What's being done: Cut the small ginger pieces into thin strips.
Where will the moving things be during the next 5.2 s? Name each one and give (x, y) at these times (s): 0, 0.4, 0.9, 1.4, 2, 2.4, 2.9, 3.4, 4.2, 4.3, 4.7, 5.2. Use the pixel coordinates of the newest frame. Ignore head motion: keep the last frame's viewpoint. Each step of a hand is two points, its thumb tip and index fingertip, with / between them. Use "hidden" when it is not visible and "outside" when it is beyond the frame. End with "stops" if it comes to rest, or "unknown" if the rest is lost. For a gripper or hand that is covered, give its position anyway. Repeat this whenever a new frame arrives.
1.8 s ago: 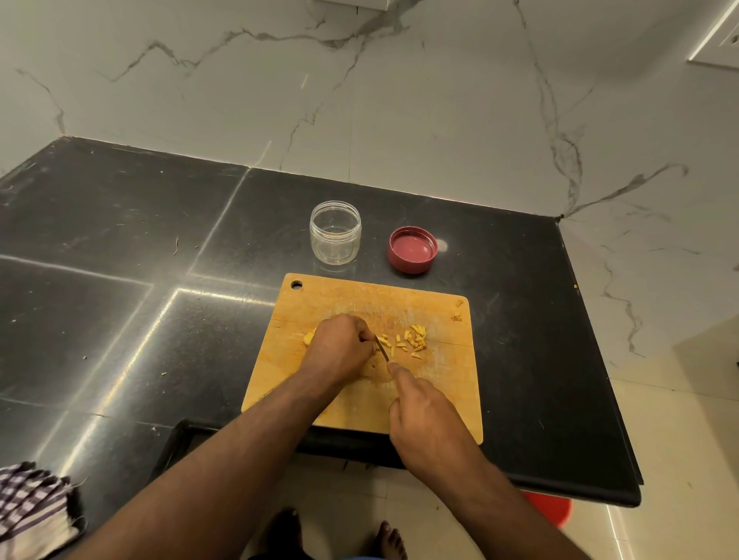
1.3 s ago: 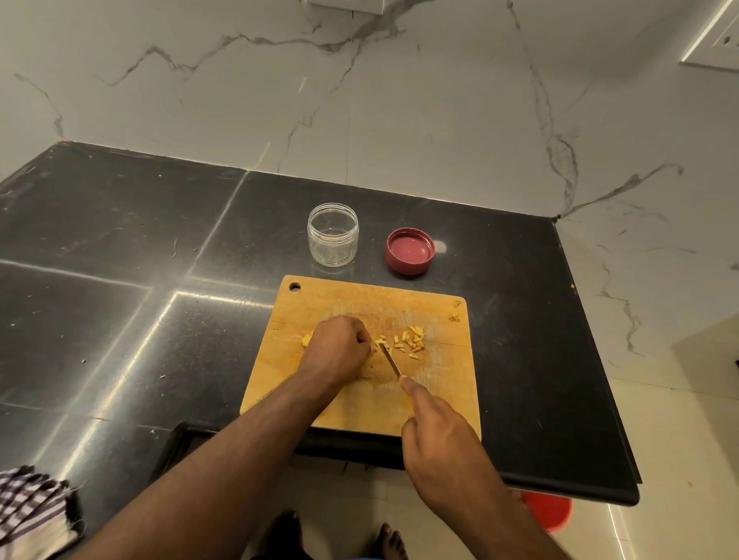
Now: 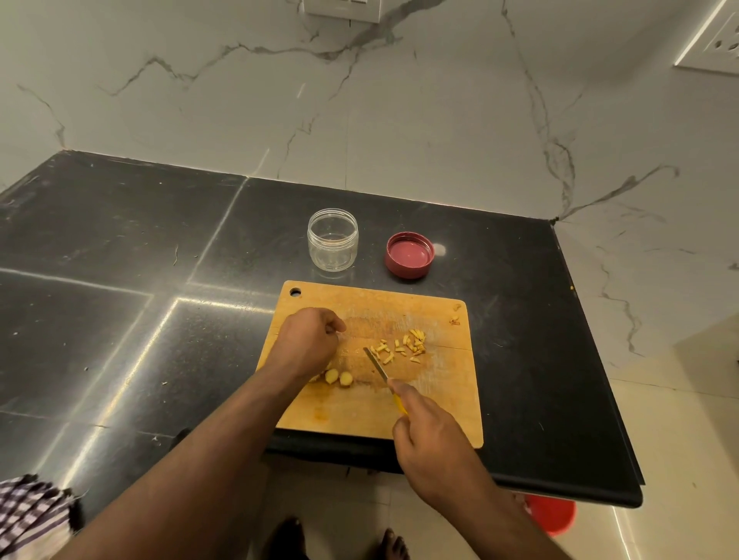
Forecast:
yellow-handled knife: (388, 381) (412, 388) (419, 385) (402, 392) (414, 395) (413, 393) (411, 380) (397, 375) (407, 380) (406, 379) (391, 376) (408, 382)
round ginger slice: (346, 379) (346, 379) (346, 379) (347, 379) (366, 351) (364, 351) (373, 349) (374, 353) stops
left hand: (330, 328)/(340, 322) (319, 338)/(329, 327) (321, 348)/(328, 339) (349, 376)/(351, 361) (368, 344)/(371, 333) (356, 348)/(369, 337) (374, 347)/(372, 333) (375, 344)/(370, 339) stops
right hand: (396, 409)/(386, 369) (425, 420)/(415, 378) (429, 418)/(419, 376) (413, 422)/(403, 381) (425, 428)/(414, 387) (425, 426)/(414, 388) (419, 406)/(411, 366) (402, 400)/(398, 360) (410, 421)/(404, 375) (409, 414)/(405, 370) (395, 404)/(390, 363) (410, 424)/(403, 381)

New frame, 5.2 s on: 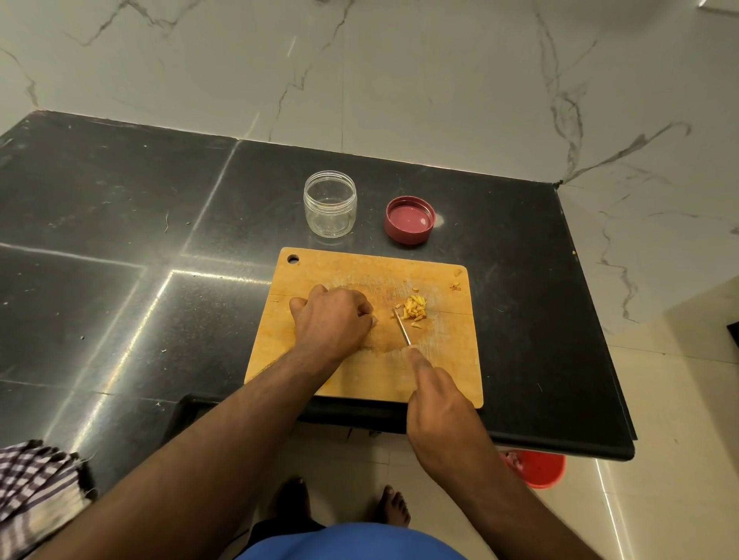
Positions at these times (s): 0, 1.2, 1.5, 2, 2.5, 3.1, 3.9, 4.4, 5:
yellow-handled knife: (410, 345) (407, 348) (393, 345) (406, 358) (390, 344) (401, 352) (401, 364) (392, 355) (433, 353)
left hand: (372, 310)/(367, 305) (370, 310)/(366, 305) (367, 309)/(366, 307) (366, 308)/(365, 307) (364, 310)/(364, 310) (363, 310)/(363, 310) (361, 309)/(363, 310) (324, 301)/(333, 293) (304, 300)/(317, 289)
right hand: (413, 386)/(404, 345) (414, 377)/(404, 347) (400, 370)/(391, 341) (414, 389)/(401, 358) (396, 371)/(386, 344) (407, 382)/(397, 352) (412, 392)/(399, 366) (402, 384)/(391, 359) (436, 383)/(429, 357)

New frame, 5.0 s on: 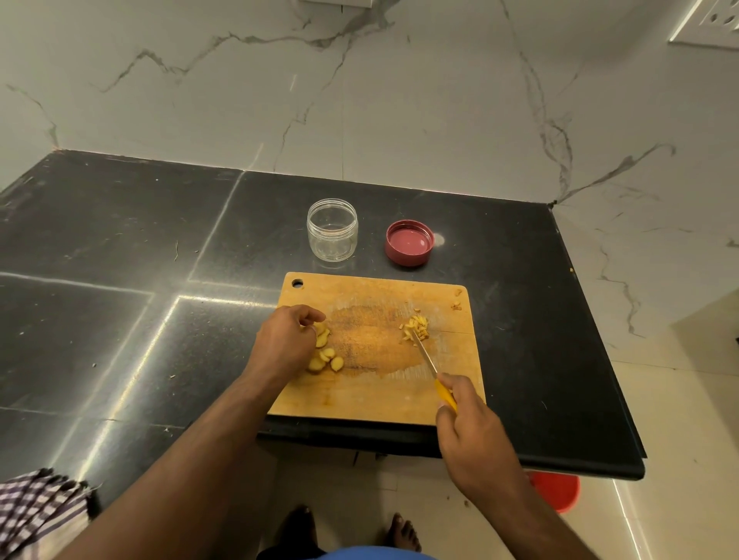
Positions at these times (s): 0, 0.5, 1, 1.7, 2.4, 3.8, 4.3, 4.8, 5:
yellow-handled knife: (435, 373) (416, 374) (414, 372) (409, 368) (392, 359) (393, 366) (406, 365) (388, 357) (396, 372)
round ginger slice: (319, 329) (313, 338) (349, 338) (372, 336) stops
left hand: (308, 323)/(321, 312) (311, 333)/(312, 324) (344, 334)/(350, 324) (369, 337)/(369, 321) (370, 334)/(370, 326) (370, 334)/(370, 329) (369, 335)/(366, 323) (367, 335)/(369, 329) (367, 334)/(368, 329)
right hand: (439, 403)/(432, 377) (424, 401)/(414, 379) (422, 399)/(412, 376) (414, 393)/(407, 366) (399, 384)/(388, 356) (399, 393)/(389, 366) (410, 392)/(401, 365) (393, 380)/(383, 358) (404, 402)/(391, 376)

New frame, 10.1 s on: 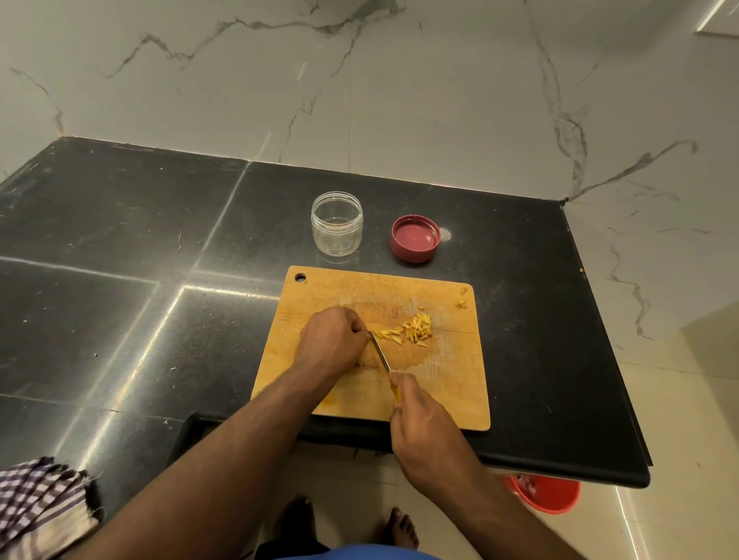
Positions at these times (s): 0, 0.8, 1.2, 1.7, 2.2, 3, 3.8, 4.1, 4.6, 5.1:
yellow-handled knife: (389, 369) (411, 369) (423, 378) (432, 373) (411, 377) (415, 373) (405, 361) (397, 359) (410, 372) (394, 359)
round ginger slice: hidden hidden hidden (321, 323) (321, 320) (371, 338) (376, 329) stops
left hand: (361, 331)/(366, 333) (317, 319)/(326, 310) (315, 320)/(325, 309) (311, 319)/(317, 308) (318, 312)/(321, 306) (369, 333)/(372, 320) (372, 326)/(371, 319) (371, 326)/(372, 322) stops
right hand: (396, 401)/(384, 373) (420, 400)/(411, 367) (433, 409)/(423, 380) (437, 402)/(430, 375) (421, 407)/(412, 379) (423, 401)/(413, 372) (411, 386)/(402, 360) (404, 385)/(394, 356) (417, 398)/(406, 370) (400, 383)/(390, 355)

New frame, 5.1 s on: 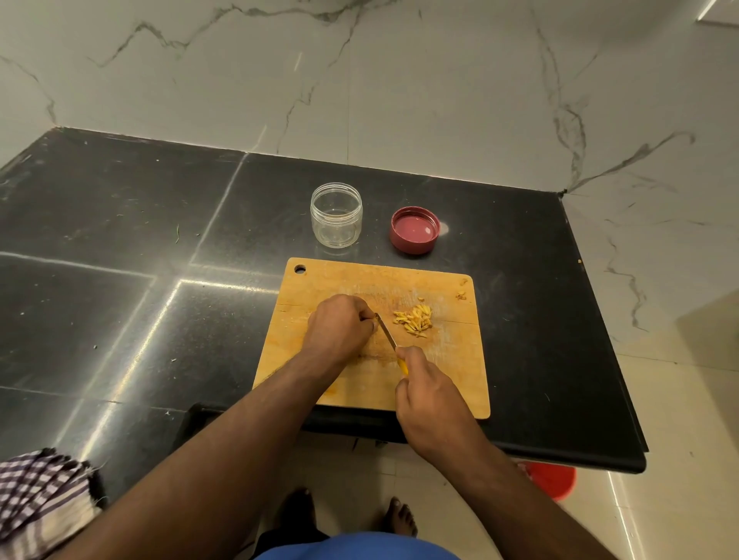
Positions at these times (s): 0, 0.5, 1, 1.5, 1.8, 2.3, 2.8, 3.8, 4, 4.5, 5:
yellow-handled knife: (395, 349) (407, 359) (394, 347) (398, 359) (405, 352) (389, 345) (407, 348) (405, 353) (393, 349) (387, 348) (397, 352)
right hand: (401, 372)/(391, 345) (414, 387)/(403, 358) (402, 374)/(391, 348) (407, 386)/(396, 362) (410, 379)/(401, 352) (397, 369)/(387, 347) (413, 375)/(403, 347) (410, 381)/(401, 350) (400, 374)/(391, 345) (397, 378)/(383, 353) (403, 377)/(392, 346)

